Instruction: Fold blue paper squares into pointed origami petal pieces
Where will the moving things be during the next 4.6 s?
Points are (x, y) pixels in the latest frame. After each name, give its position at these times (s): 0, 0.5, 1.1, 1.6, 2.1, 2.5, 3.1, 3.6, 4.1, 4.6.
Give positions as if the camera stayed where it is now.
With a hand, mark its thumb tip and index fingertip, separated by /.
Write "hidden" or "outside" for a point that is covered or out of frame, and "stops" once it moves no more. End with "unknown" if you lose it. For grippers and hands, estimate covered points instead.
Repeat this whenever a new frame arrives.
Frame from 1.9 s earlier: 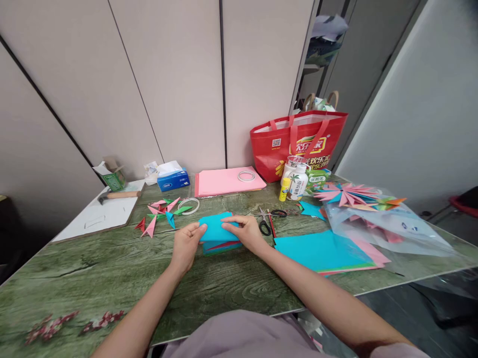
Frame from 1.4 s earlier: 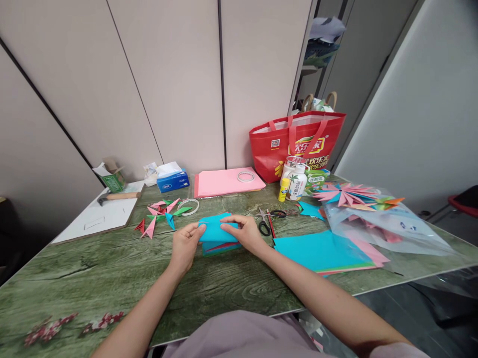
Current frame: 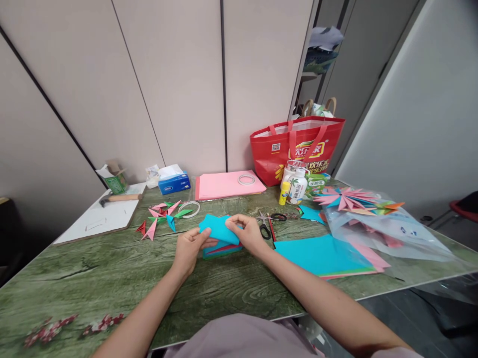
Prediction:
left hand: (213, 231)/(215, 234) (222, 238)/(222, 234) (229, 245)/(230, 250) (233, 251)/(235, 256) (225, 242)/(226, 246) (220, 240)/(222, 240) (222, 245)/(226, 232) (216, 239)/(218, 228) (216, 238)/(217, 227) (215, 235)/(214, 223)
right hand: (227, 223)/(227, 226) (223, 229)/(222, 232) (223, 228)/(223, 232) (223, 228)/(223, 232) (225, 226)/(224, 228) (226, 225)/(226, 228) (227, 227)/(226, 229) (223, 237)/(227, 210) (226, 237)/(225, 212) (231, 231)/(228, 213)

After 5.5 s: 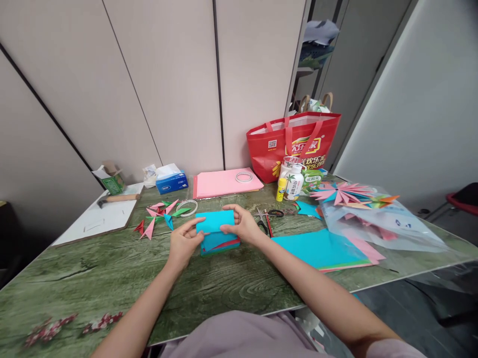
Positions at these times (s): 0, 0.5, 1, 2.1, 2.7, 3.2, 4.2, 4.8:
blue paper square: (215, 222) (222, 213) (210, 231) (209, 230) (205, 229) (217, 224) (215, 229) (215, 229)
left hand: (208, 231)/(205, 219) (207, 225)/(209, 222) (209, 227)/(209, 226) (207, 228)/(206, 225) (202, 226)/(202, 222) (206, 235)/(214, 219) (212, 234)/(213, 228) (210, 231)/(212, 225)
right hand: (220, 230)/(223, 210) (228, 219)/(232, 205) (216, 245)/(210, 231) (228, 225)/(220, 220) (221, 244)/(213, 231) (223, 224)/(228, 228) (220, 231)/(221, 220) (220, 230)/(220, 221)

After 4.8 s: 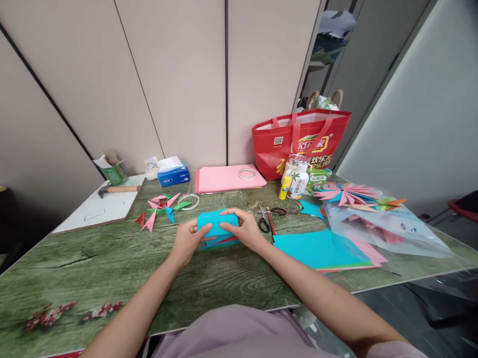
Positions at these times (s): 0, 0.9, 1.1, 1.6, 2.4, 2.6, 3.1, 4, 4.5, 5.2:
left hand: (212, 225)/(214, 220) (207, 222)/(206, 215) (207, 223)/(207, 217) (206, 223)/(207, 217) (208, 223)/(209, 219) (209, 224)/(209, 215) (215, 228)/(214, 221) (219, 231)/(218, 230) (217, 230)/(216, 228) (217, 235)/(223, 228)
right hand: (223, 225)/(222, 216) (222, 224)/(224, 213) (223, 224)/(225, 213) (225, 219)/(225, 216) (224, 221)/(223, 219) (224, 221)/(224, 221) (224, 222)/(223, 221) (227, 217)/(227, 215) (228, 215)/(228, 213) (225, 223)/(225, 223)

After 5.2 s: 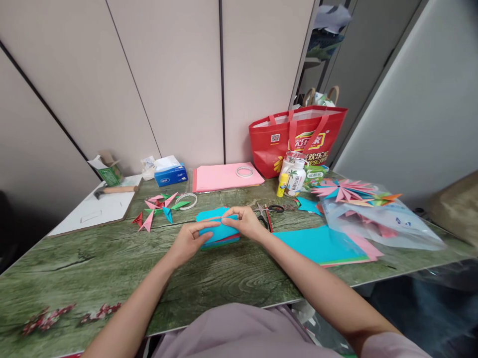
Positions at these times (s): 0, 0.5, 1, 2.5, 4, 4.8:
blue paper square: (217, 227) (217, 225) (216, 221) (213, 218) (210, 218) (218, 215)
left hand: (215, 234)/(221, 226) (214, 234)/(217, 222) (213, 232)/(214, 219) (210, 229)/(211, 216) (210, 226)/(201, 202) (202, 227)/(216, 218)
right hand: (222, 222)/(223, 221) (221, 221)/(221, 213) (219, 231)/(218, 213) (225, 225)/(227, 211) (216, 244)/(219, 226) (225, 218)/(225, 214)

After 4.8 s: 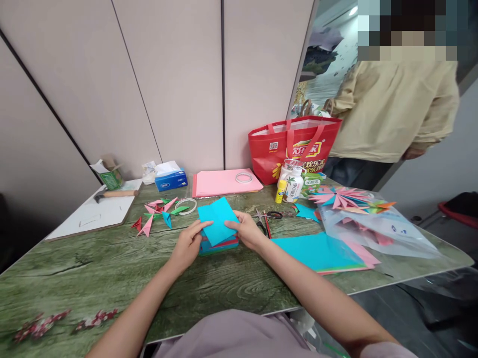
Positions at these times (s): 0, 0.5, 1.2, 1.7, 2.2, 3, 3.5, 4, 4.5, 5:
left hand: (201, 232)/(216, 224) (212, 244)/(220, 238) (213, 234)/(192, 206) (215, 235)/(206, 219) (213, 233)/(210, 234) (212, 234)/(203, 238) (211, 234)/(195, 242) (211, 234)/(205, 238) (212, 233)/(207, 236) (211, 232)/(208, 231)
right hand: (225, 224)/(224, 219) (225, 225)/(224, 219) (216, 235)/(214, 224) (211, 243)/(214, 227) (213, 240)/(217, 229) (214, 240)/(218, 235) (214, 239)/(218, 234) (211, 244)/(216, 238) (212, 241)/(220, 241) (214, 241)/(218, 240)

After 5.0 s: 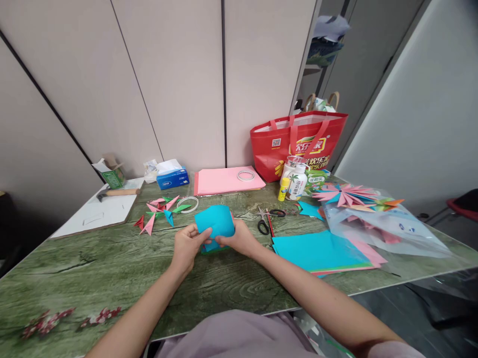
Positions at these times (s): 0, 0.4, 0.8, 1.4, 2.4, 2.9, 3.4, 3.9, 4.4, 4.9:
blue paper square: (214, 222) (212, 225) (211, 223) (215, 220) (209, 214) (216, 214) stops
left hand: (214, 230)/(210, 229) (216, 234)/(210, 236) (212, 231)/(208, 231) (210, 228)/(201, 235) (205, 225)/(206, 216) (213, 231)/(213, 218) (216, 235)/(214, 219) (218, 236)/(214, 220) (214, 231)/(215, 221) (218, 236)/(215, 221)
right hand: (217, 240)/(220, 238) (217, 242)/(221, 242) (220, 242)/(219, 236) (216, 239)/(220, 235) (226, 229)/(216, 224) (220, 228)/(223, 224) (221, 226)/(228, 222) (220, 227)/(223, 226) stops

